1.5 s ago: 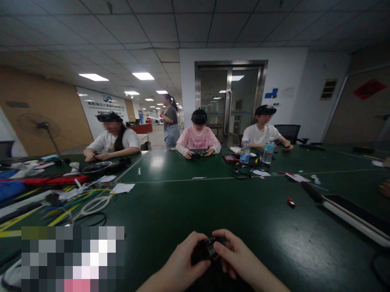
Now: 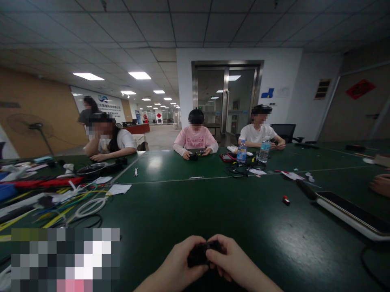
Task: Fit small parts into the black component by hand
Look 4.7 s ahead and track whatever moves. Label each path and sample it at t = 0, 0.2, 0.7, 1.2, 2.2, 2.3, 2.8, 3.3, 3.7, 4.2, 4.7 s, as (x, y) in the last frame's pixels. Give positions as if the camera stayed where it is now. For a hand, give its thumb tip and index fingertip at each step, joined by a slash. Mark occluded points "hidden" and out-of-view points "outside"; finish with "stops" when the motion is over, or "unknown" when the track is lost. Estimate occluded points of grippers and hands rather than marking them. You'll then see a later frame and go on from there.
left hand: (203, 269)/(209, 249) (202, 269)/(209, 245) (202, 258)/(205, 239) (203, 261)/(204, 243) (202, 263)/(206, 242) (201, 263)/(206, 243) (201, 263)/(206, 242) (202, 262)/(206, 242) (201, 263)/(205, 241) (200, 262)/(206, 243) (201, 262)/(205, 244)
right hand: (205, 253)/(204, 249) (205, 252)/(204, 248) (209, 256)/(204, 238) (208, 258)/(203, 245) stops

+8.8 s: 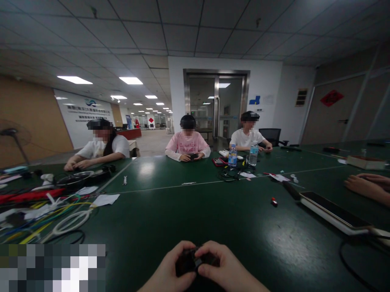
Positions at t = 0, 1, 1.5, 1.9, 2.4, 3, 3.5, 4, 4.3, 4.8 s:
right hand: (200, 273)/(193, 259) (200, 273)/(193, 259) (199, 271)/(192, 257) (199, 274)/(193, 258) (201, 273)/(194, 256) (202, 272)/(194, 256) (202, 270)/(194, 257) (201, 270)/(194, 257) (201, 271)/(194, 258) (201, 264)/(195, 256)

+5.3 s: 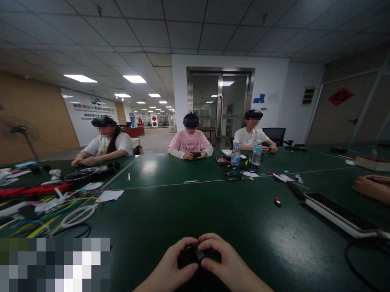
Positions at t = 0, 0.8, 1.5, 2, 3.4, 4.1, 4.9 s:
small black and silver part: (200, 255) (217, 229) (228, 220) (224, 223) (201, 254) stops
right hand: (205, 265)/(197, 254) (216, 232)/(213, 223) (228, 224)/(226, 214) (225, 227)/(222, 217) (206, 261)/(199, 253) (207, 263)/(200, 255) (203, 261)/(197, 247)

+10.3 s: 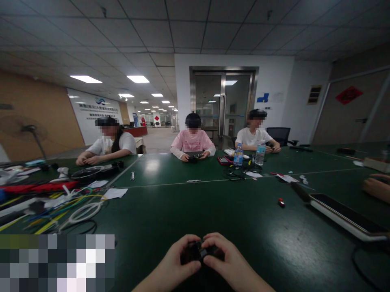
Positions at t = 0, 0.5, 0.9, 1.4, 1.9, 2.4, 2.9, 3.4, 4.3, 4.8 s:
small black and silver part: (204, 252) (207, 243) (227, 222) (233, 219) (226, 222) (202, 254) stops
right hand: (206, 261)/(201, 253) (208, 248)/(206, 241) (228, 224)/(224, 216) (237, 219)/(233, 213) (228, 225)/(225, 216) (205, 261)/(200, 253) (205, 260)/(201, 252) (205, 258)/(200, 253) (204, 250)/(201, 243) (203, 253)/(200, 244)

